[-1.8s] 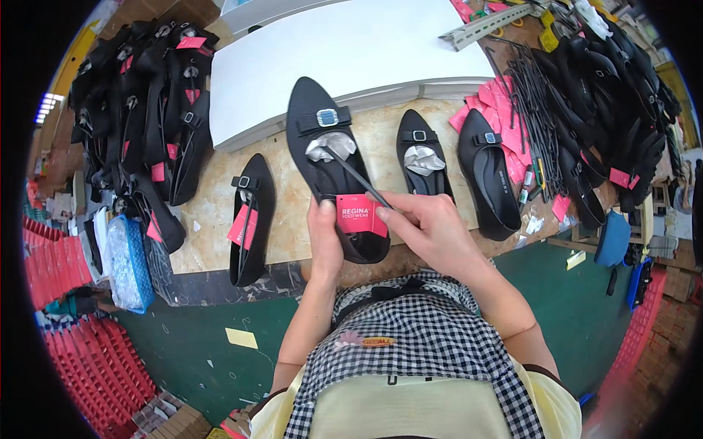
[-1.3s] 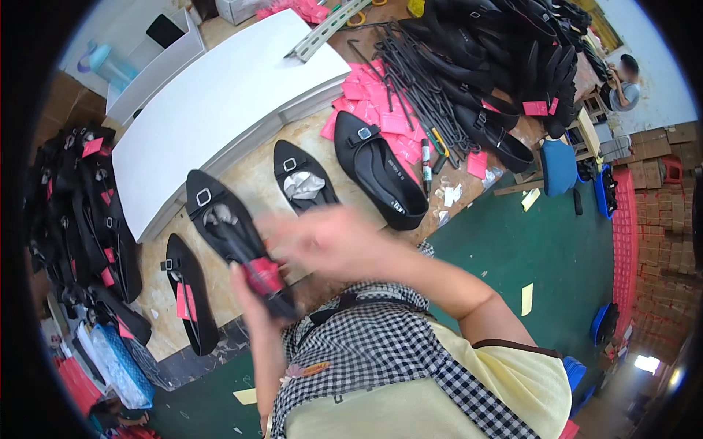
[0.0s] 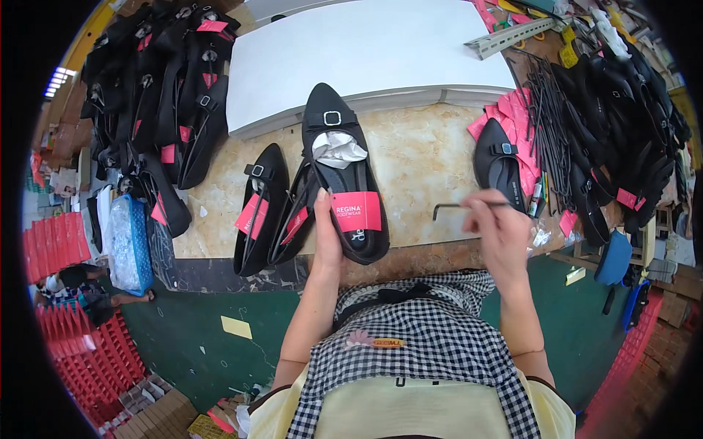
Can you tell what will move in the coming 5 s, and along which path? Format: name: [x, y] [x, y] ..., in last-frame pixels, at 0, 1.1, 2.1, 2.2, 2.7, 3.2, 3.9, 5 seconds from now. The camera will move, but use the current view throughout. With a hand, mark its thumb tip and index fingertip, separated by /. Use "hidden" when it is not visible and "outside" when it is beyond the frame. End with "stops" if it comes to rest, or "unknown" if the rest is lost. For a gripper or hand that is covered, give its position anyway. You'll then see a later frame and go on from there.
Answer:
black buckled flat shoe: [500, 169] [500, 169] [500, 169] [500, 169] [493, 183] [409, 185] [342, 196] [342, 196]
black buckled flat shoe: hidden hidden hidden hidden hidden [594, 115] [391, 180] [391, 180]
black buckled flat shoe: hidden hidden hidden hidden hidden hidden [585, 110] [431, 155]
black plastic support stick: [467, 205] [367, 175] hidden hidden hidden hidden hidden hidden
left hand: [313, 189]/[359, 187] [348, 213]/[368, 201] [116, 182]/[113, 183] [116, 166]/[120, 163] [313, 146]/[323, 132] [391, 184]/[404, 181] [341, 200]/[309, 174] [486, 268]/[481, 260]
right hand: [466, 201]/[464, 202] [377, 203]/[375, 180] [477, 206]/[470, 194] [490, 217]/[484, 203] [516, 215]/[520, 202] [593, 155]/[594, 144] [571, 120]/[584, 111] [494, 206]/[470, 196]

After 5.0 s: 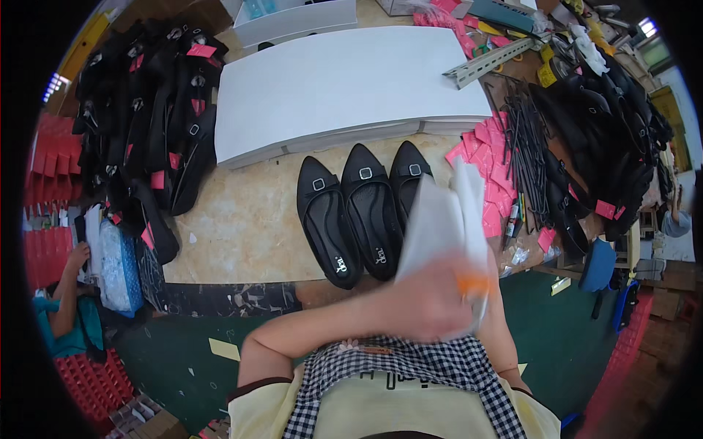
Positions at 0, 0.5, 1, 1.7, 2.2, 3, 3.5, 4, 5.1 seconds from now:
black buckled flat shoe: [410, 184] [410, 184] [415, 205] [415, 199] stops
white stuffing paper: [445, 225] [457, 195] [414, 191] [413, 179] stops
white stuffing paper: hidden hidden hidden hidden hidden hidden [332, 88] [374, 251] [362, 202]
black marker pen: [512, 219] [512, 219] [512, 219] [515, 211] [395, 195] [423, 196] [517, 219] stops
left hand: [462, 292]/[458, 284] [432, 239]/[432, 231] [433, 275]/[418, 272] [355, 188]/[353, 153] [357, 187]/[355, 151] [360, 186]/[354, 150] [351, 84]/[343, 66] [349, 226]/[348, 213] [405, 273]/[395, 270]
right hand: [470, 232]/[448, 222] [435, 230]/[443, 188] [409, 197]/[418, 167] [487, 197]/[495, 197] [376, 191]/[380, 181] [408, 188]/[409, 187] [507, 213]/[524, 209] [401, 224]/[409, 178] [369, 207]/[366, 171]

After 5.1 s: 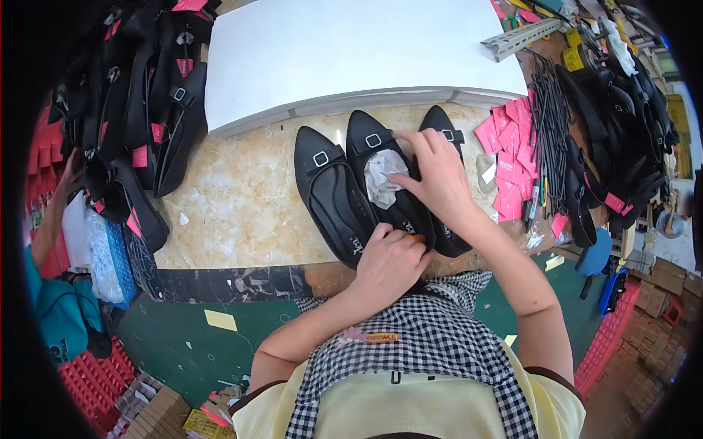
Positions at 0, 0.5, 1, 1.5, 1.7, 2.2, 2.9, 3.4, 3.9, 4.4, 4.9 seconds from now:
black buckled flat shoe: [333, 195] [333, 195] [333, 195] [333, 195] [330, 223] [362, 217] [324, 205] [335, 176] [335, 181] [301, 204] [278, 210]
black buckled flat shoe: [387, 179] [391, 184] [391, 184] [391, 184] [391, 184] [391, 184] [391, 184] [391, 184] [391, 184] [391, 184] [372, 198]
black plastic support stick: hidden hidden hidden hidden hidden hidden [550, 140] [511, 125] [366, 181] [298, 202] [274, 217]
white stuffing paper: [384, 178] [382, 163] [382, 163] [382, 163] [382, 163] [382, 163] [382, 163] [382, 163] [382, 163] [382, 163] [371, 178]
white stuffing paper: hidden [363, 41] [453, 251] [351, 194] [322, 175] [319, 177] [302, 161] [321, 135] [328, 140] [291, 165] [272, 178]
left hand: [426, 256]/[415, 251] [371, 58]/[363, 36] [457, 278]/[462, 254] [372, 242]/[363, 237] [384, 261]/[373, 256] [354, 248]/[346, 238] [271, 221]/[317, 202] [280, 199]/[331, 176] [295, 213]/[336, 185] [286, 207]/[299, 200] [359, 213]/[369, 196]
right hand: [391, 183]/[390, 142] [447, 184]/[448, 158] [452, 207]/[422, 195] [369, 197]/[350, 176] [320, 190]/[319, 184] [356, 167]/[356, 135] [566, 154]/[566, 141] [487, 180]/[491, 165] [393, 228]/[386, 201] [485, 160]/[479, 146] [533, 147]/[535, 134]

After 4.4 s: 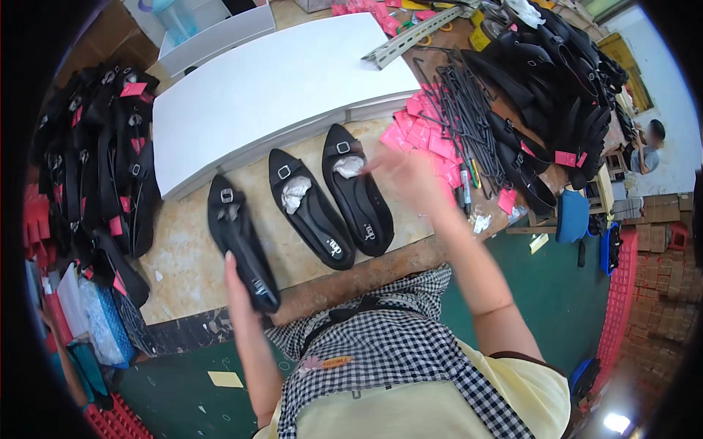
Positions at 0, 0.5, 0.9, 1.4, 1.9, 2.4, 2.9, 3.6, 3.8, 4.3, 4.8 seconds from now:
black buckled flat shoe: [242, 244] [226, 253] [226, 253] [226, 253] [226, 253] [226, 253] [226, 253] [226, 253] [226, 253] [213, 277] [52, 244]
black buckled flat shoe: [311, 209] [296, 225] [272, 209] [278, 210] [305, 223] [256, 247] [256, 247] [256, 247] [256, 247] [231, 263] [46, 239]
black buckled flat shoe: [357, 190] [357, 190] [357, 190] [357, 190] [357, 190] [357, 190] [301, 193] [307, 207] [342, 221] [286, 273] [61, 258]
black plastic support stick: [242, 244] [225, 260] [225, 260] [225, 260] [225, 260] [225, 260] [225, 260] [225, 260] [225, 260] hidden hidden
black plastic support stick: hidden [440, 102] [297, 206] [293, 213] [309, 225] [261, 246] [261, 246] [261, 246] [261, 246] hidden hidden
black plastic support stick: hidden hidden hidden hidden hidden hidden [331, 215] [313, 198] [349, 230] hidden hidden
white stuffing paper: [348, 167] [348, 167] [348, 167] [348, 167] [348, 167] [348, 167] [293, 166] [296, 175] hidden hidden hidden
white stuffing paper: [294, 193] [288, 208] [262, 196] [263, 198] [292, 193] [262, 212] [262, 212] [262, 212] [262, 212] hidden hidden
white stuffing paper: [228, 213] [215, 226] [215, 226] [215, 226] [215, 226] [215, 226] [215, 226] [215, 226] [215, 226] hidden hidden
left hand: [228, 248]/[243, 241] [287, 241]/[297, 225] [261, 232]/[279, 214] [249, 239]/[278, 219] [280, 234]/[301, 227] [350, 223]/[327, 195] [302, 217]/[302, 199] [301, 236]/[319, 212] [337, 242]/[317, 220] [259, 289]/[243, 282] [49, 265]/[53, 261]
right hand: [380, 162]/[376, 152] [435, 133]/[436, 121] [328, 244]/[319, 224] [324, 245]/[314, 228] [324, 241]/[320, 234] [464, 132]/[463, 143] [372, 256]/[359, 224] [327, 224]/[326, 206] [362, 224]/[353, 212] [358, 228]/[351, 220] [363, 221]/[356, 220]

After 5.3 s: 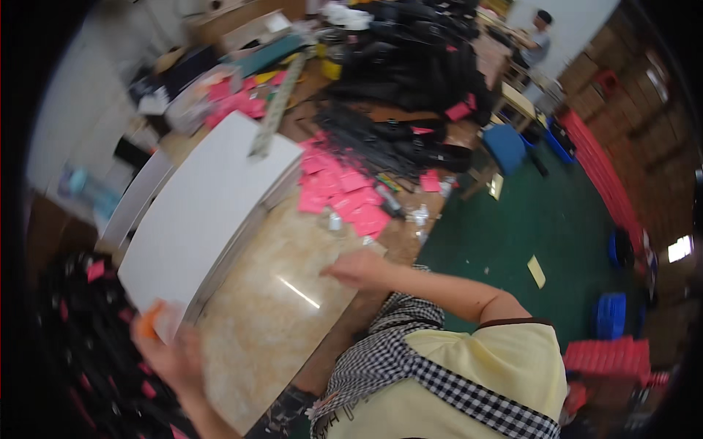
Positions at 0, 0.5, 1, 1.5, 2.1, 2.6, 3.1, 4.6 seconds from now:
black buckled flat shoe: [431, 156] [426, 158] [305, 299] [262, 340] [262, 345] stops
black buckled flat shoe: [409, 131] [406, 132] [312, 256] [312, 256] [282, 307] stops
black buckled flat shoe: hidden hidden hidden [405, 126] [298, 265] [305, 269] stops
black marker pen: [389, 201] [389, 201] [389, 201] [389, 201] [389, 201] [384, 194] [387, 181] [277, 280]
left hand: [172, 330]/[162, 311] [383, 258]/[386, 241] [304, 308]/[267, 293] [251, 349]/[222, 347] [339, 335]/[326, 331] [224, 262]/[209, 244] [260, 303]/[244, 285] [263, 299]/[242, 284]
right hand: [344, 269]/[334, 265] [434, 151]/[422, 133] [400, 187]/[388, 168] [415, 132]/[412, 125] [311, 275]/[300, 263] [379, 214]/[379, 198] [383, 188]/[377, 165] [262, 288]/[261, 281]

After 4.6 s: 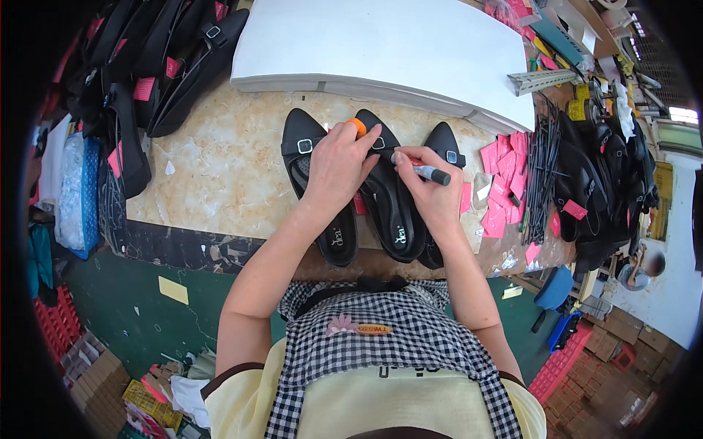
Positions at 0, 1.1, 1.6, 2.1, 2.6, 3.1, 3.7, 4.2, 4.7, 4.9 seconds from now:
black buckled flat shoe: [390, 189] [390, 189] [390, 189] [390, 189] [390, 189] [390, 189] [390, 189] [390, 189] [390, 189] [379, 175]
black buckled flat shoe: [442, 187] [442, 187] [442, 187] [442, 187] [448, 186] [451, 194] [481, 185] stops
white stuffing paper: hidden [394, 45] [528, 246] [565, 286] [509, 232] [479, 190] [470, 184] stops
white stuffing paper: hidden hidden hidden hidden hidden hidden [417, 45] [472, 214] [409, 197] [392, 188]
black marker pen: [424, 172] [519, 233] [520, 249] stops
left hand: [371, 158]/[379, 127] [411, 33]/[409, 4] [487, 294]/[488, 281] [480, 203]/[478, 178] [439, 274]/[435, 235] [438, 268]/[438, 234] [412, 70]/[411, 56] [473, 281]/[473, 267] [390, 164]/[404, 152] [415, 249]/[404, 238]
right hand: [402, 158]/[404, 151] [521, 221]/[523, 235] [493, 231]/[486, 197] [469, 257]/[511, 219] [475, 216]/[472, 198] [433, 169]/[450, 141] [494, 211]/[517, 180] [502, 209]/[480, 186] [415, 205]/[432, 155] [402, 195]/[399, 169]

